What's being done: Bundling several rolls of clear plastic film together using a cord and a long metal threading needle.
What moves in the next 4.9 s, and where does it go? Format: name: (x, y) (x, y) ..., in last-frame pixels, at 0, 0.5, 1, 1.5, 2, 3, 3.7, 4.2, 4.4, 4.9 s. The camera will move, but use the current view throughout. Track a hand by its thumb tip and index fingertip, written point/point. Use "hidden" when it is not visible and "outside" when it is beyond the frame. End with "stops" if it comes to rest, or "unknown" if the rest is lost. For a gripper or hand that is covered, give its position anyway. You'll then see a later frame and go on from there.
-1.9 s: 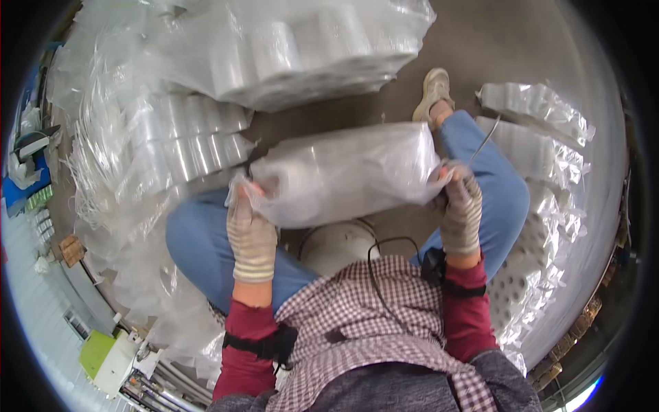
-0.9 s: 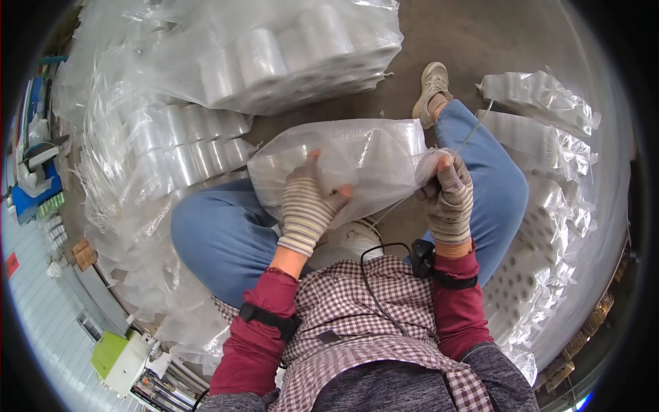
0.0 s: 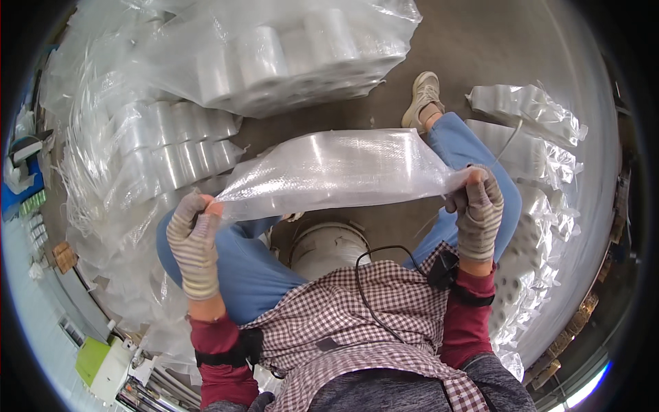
clear bag of plastic film rolls: (338, 170) (349, 172) (370, 167) (350, 170) (354, 172) (350, 164) (340, 153) (351, 160) (352, 163) (346, 163)
long metal threading needle: (508, 142) (520, 151) (469, 109) (457, 110) (382, 130) (511, 161) (442, 148) (395, 187) (396, 192) (397, 198)
white plastic cord: (425, 226) (437, 223) hidden hidden hidden hidden hidden hidden hidden (435, 192)
left hand: (212, 208)/(206, 198) (301, 210)/(294, 183) (289, 175)/(288, 164) (309, 177)/(306, 169) (376, 190)/(380, 161) (404, 171)/(407, 154) (412, 163)/(412, 153) (404, 162)/(408, 156) (408, 172)/(412, 161) (405, 170)/(412, 159)
right hand: (476, 169)/(463, 175) (482, 173)/(476, 171) (463, 141)/(464, 140) (404, 180)/(395, 167) (404, 157)/(408, 165) (474, 178)/(471, 156) (438, 178)/(422, 183) (400, 205)/(391, 206) (401, 202)/(394, 201) (399, 221)/(398, 216)

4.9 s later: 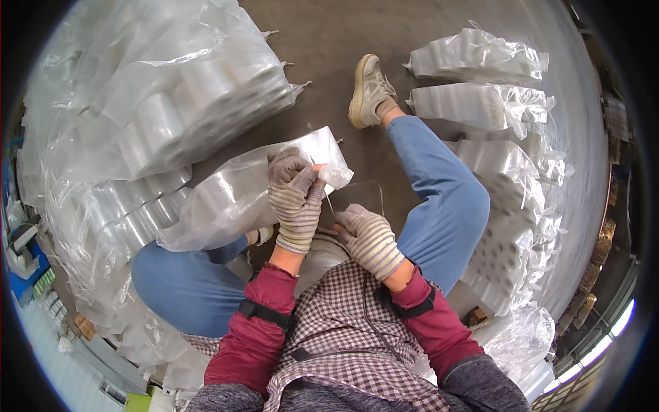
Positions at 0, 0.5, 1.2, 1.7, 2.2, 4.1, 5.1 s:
long metal threading needle: (329, 204) (303, 148) (363, 40) (505, 84) (414, 147) (366, 161) (330, 111)
white plastic cord: (371, 185) (329, 199) (343, 204) (396, 140) (354, 139) (332, 221) (327, 105)
left hand: (320, 177)/(319, 165) (328, 180)/(321, 169) (313, 172)/(314, 161) (310, 167)/(314, 156) (313, 165)/(307, 148) (323, 167)/(310, 148) (315, 150)/(312, 149)
right hand: (336, 227)/(337, 222) (334, 147)/(341, 135) (364, 75)/(352, 75) (500, 106)/(496, 104) (386, 181)/(372, 172) (335, 179)/(338, 183) (324, 140)/(326, 134)

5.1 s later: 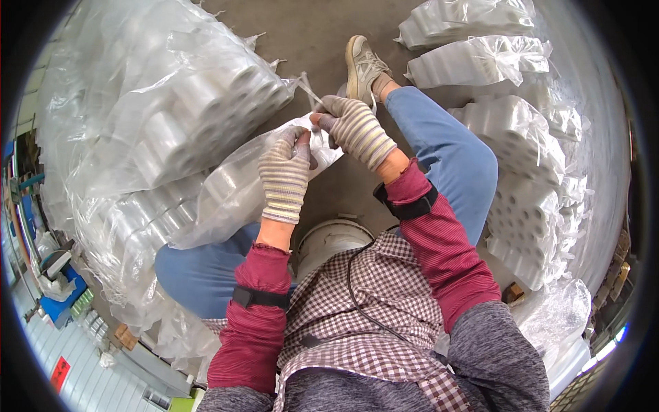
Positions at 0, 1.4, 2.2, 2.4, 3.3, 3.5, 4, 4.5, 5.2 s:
clear bag of plastic film rolls: (249, 177) (255, 180) (256, 183) (260, 181) (261, 178) (257, 178) (256, 180) (262, 175) (262, 175)
long metal threading needle: (310, 94) (356, 102) (373, 109) (390, 108) (382, 114) (333, 129) (328, 147) (240, 270) (253, 190)
white plastic cord: (308, 90) (318, 200) (333, 193) (352, 145) (344, 103) (323, 172) (326, 103) (240, 285) (275, 222)
left hand: (306, 133)/(305, 133) (292, 140)/(300, 138) (319, 145)/(326, 135) (321, 142)/(322, 148) (306, 142)/(306, 137) (313, 137)/(315, 130) (293, 153)/(292, 146) (233, 267)/(231, 250) (238, 204)/(239, 192)
right hand: (309, 121)/(310, 116) (347, 105)/(345, 128) (350, 122)/(356, 139) (365, 116)/(368, 132) (322, 152)/(323, 148) (319, 136)/(318, 133) (344, 144)/(342, 137) (248, 303)/(246, 306) (260, 194)/(263, 182)

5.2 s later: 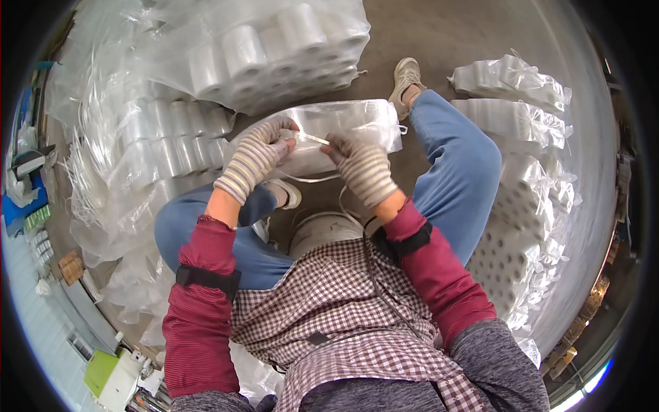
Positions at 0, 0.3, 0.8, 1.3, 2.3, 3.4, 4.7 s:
long metal threading needle: (316, 140) (325, 113) (326, 175) (321, 156) (310, 113) (277, 220) (390, 88)
white plastic cord: (324, 179) (327, 186) (307, 233) (308, 194) (308, 178) (326, 180) (318, 141)
left hand: (292, 147)/(298, 137) (291, 165)/(294, 148) (292, 159)/(290, 148) (283, 160)/(287, 135) (280, 123)/(282, 119) (241, 167)/(243, 158) (217, 147)/(229, 160)
right hand: (324, 146)/(328, 138) (328, 142)/(335, 134) (323, 190)/(316, 197) (322, 174)/(321, 171) (330, 164)/(338, 166) (273, 225)/(271, 220) (386, 113)/(384, 118)

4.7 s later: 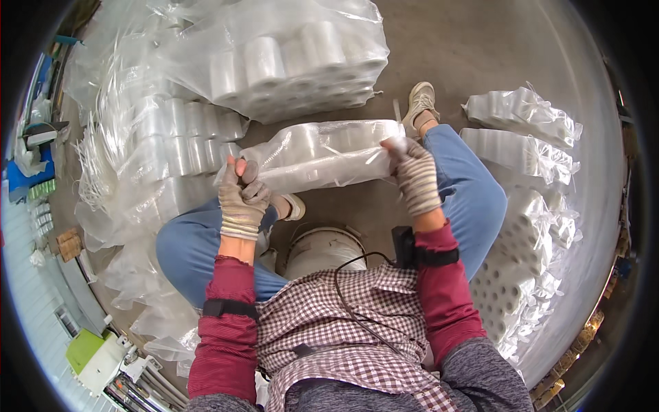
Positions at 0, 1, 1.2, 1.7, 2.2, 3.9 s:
clear bag of plastic film rolls: (321, 154) (342, 144) (341, 149) (334, 147) (348, 147) (331, 148)
long metal threading needle: (397, 117) hidden hidden hidden (268, 90) (268, 90)
white plastic cord: (324, 160) (399, 177) (371, 185) (363, 167) (355, 151) hidden
left hand: (226, 157)/(236, 172) (267, 140)/(276, 149) (266, 143)/(274, 156) (275, 144)/(285, 160) (269, 141)/(277, 154) (320, 170)/(307, 176)
right hand: (392, 140)/(390, 144) (559, 288)/(556, 284) (476, 170)/(475, 152) (312, 72)/(321, 72) (402, 161)/(428, 140) (256, 275)/(246, 258)

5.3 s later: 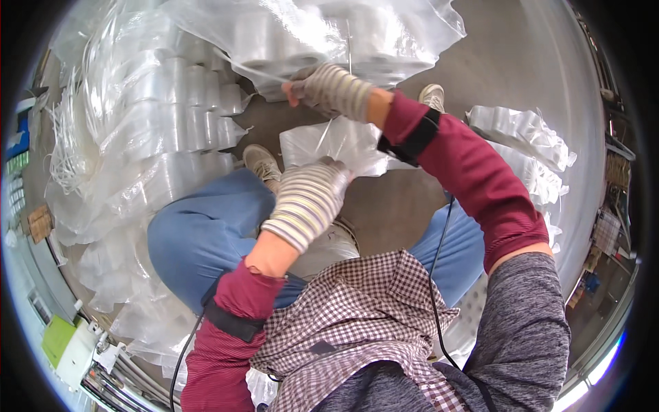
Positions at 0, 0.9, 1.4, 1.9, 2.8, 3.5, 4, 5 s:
clear bag of plastic film rolls: (360, 144) (361, 143) (351, 147) (372, 149) (362, 144) (373, 139) (380, 137) (378, 130)
white plastic cord: (314, 113) (251, 180) (283, 63) (300, 70) (336, 87) (391, 167) (398, 193) (366, 87)
left hand: (340, 171)/(335, 169) (342, 171)/(332, 167) (339, 170)/(332, 170) (350, 167)/(334, 181) (315, 160)/(312, 165) (325, 144)/(320, 145) (332, 157)/(329, 149) (329, 138)/(325, 132)
right hand: (283, 92)/(293, 105) (317, 283)/(295, 266) (314, 84)/(332, 103) (245, 232)/(235, 222) (350, 112)/(374, 149) (396, 171)/(395, 155) (341, 176)/(346, 156) (335, 176)/(345, 154)

